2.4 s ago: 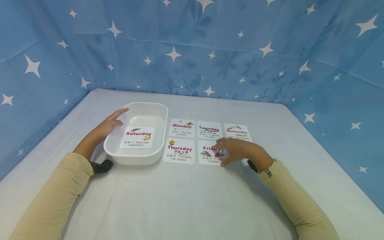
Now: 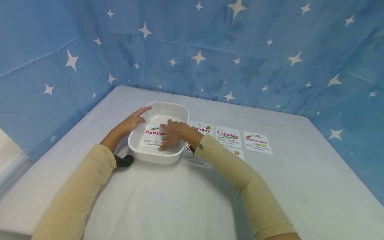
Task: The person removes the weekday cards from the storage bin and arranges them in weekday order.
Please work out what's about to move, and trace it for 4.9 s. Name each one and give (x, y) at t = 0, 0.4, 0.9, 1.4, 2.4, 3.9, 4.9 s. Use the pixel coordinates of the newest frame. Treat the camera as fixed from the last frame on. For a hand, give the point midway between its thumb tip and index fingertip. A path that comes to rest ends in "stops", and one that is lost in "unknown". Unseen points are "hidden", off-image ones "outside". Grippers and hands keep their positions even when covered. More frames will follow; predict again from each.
white Saturday flashcard: (156, 137) (156, 137) (155, 137) (161, 127) (225, 137) (261, 173) (264, 166)
right hand: (163, 136) (162, 138) (160, 135) (167, 128) (232, 142) (273, 167) (273, 168)

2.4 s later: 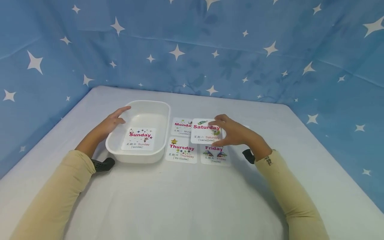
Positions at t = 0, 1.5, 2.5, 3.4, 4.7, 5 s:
white Saturday flashcard: (206, 131) (244, 163) (246, 156) stops
right hand: (214, 136) (255, 157) (255, 157) (252, 156) (201, 120) (151, 127)

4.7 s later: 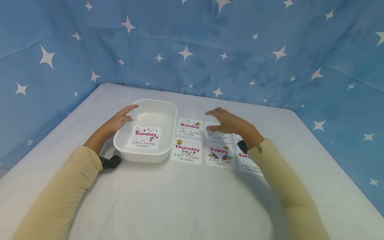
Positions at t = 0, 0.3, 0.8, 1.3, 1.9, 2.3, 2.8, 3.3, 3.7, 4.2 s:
white Sunday flashcard: (145, 138) (145, 138) (144, 138) (142, 140) (149, 128) (172, 131) (200, 153) (215, 183) (213, 188) (213, 188)
right hand: (208, 122) (158, 127) (149, 137) (148, 140) (155, 129) (179, 133) (209, 156) (224, 187) (222, 194) (223, 195)

